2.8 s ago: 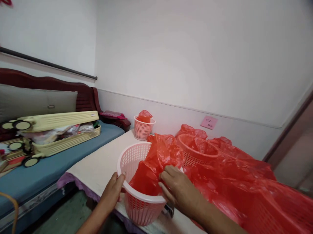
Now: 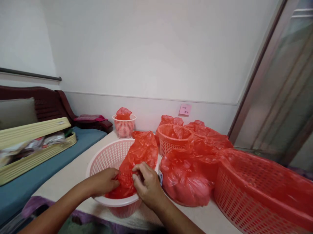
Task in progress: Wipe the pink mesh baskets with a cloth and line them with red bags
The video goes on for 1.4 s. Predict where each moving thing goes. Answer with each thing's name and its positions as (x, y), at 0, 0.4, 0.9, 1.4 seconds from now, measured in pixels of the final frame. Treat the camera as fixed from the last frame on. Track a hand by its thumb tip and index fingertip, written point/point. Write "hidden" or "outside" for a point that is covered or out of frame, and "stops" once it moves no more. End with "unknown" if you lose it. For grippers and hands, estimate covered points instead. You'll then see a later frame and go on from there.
red plastic bag: (136, 164) (130, 161) (129, 164) (127, 163)
left hand: (117, 184)/(118, 187) (119, 183)/(120, 186) (119, 155)/(120, 163) (114, 156)/(112, 147)
right hand: (135, 177)/(133, 174) (129, 179)/(130, 160) (132, 189)/(127, 187) (127, 190)/(132, 191)

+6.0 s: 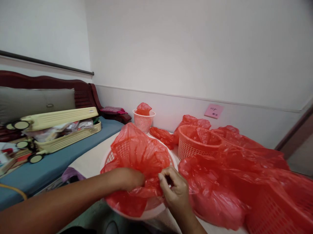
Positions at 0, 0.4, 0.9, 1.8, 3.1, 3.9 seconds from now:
light pink mesh basket: (137, 185) (136, 182) (125, 181) (122, 183) (112, 186) (122, 184)
red plastic bag: (137, 168) (137, 170) (129, 176) (128, 177) (127, 179) (134, 178)
left hand: (148, 183)/(143, 185) (131, 221)/(128, 207) (125, 223)/(125, 219) (126, 228)/(128, 223) (129, 228)/(128, 195) (137, 208)/(138, 216)
right hand: (162, 173)/(163, 183) (163, 173)/(161, 177) (176, 172)/(176, 171) (169, 167)/(169, 171) (174, 174)/(171, 173) (162, 186)/(163, 177)

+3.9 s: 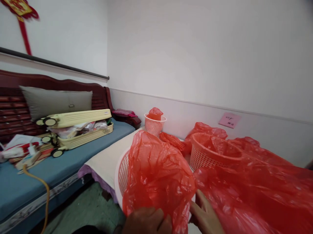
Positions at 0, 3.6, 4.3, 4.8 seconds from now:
red plastic bag: (157, 183) hidden hidden (211, 220)

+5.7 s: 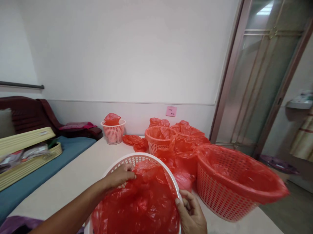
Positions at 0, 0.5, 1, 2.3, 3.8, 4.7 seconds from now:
red plastic bag: (136, 200) (133, 199) (134, 197) (133, 196) (136, 191) (137, 194)
left hand: (139, 176)/(136, 176) (131, 161)/(131, 156) (129, 156)/(128, 157) (127, 160)/(129, 161) (133, 157)/(129, 161) (131, 156)/(130, 158)
right hand: (178, 196)/(180, 192) (178, 196)/(180, 193) (178, 195)/(181, 192) (162, 169)/(156, 163) (150, 151)/(152, 151) (155, 152)/(151, 151)

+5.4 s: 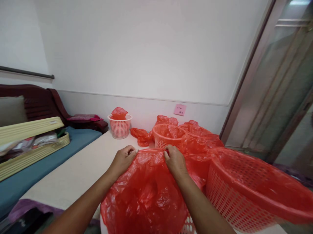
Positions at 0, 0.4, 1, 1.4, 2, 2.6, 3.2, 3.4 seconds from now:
left hand: (138, 150)/(135, 155) (138, 157)/(138, 157) (140, 160)/(136, 161) (140, 158)/(135, 160) (138, 156)/(134, 157) (139, 155)/(138, 158) (137, 158)/(134, 159) (140, 159)/(134, 160)
right hand: (166, 151)/(165, 152) (162, 150)/(161, 149) (158, 157)/(154, 153) (158, 156)/(157, 157) (158, 154)/(161, 160) stops

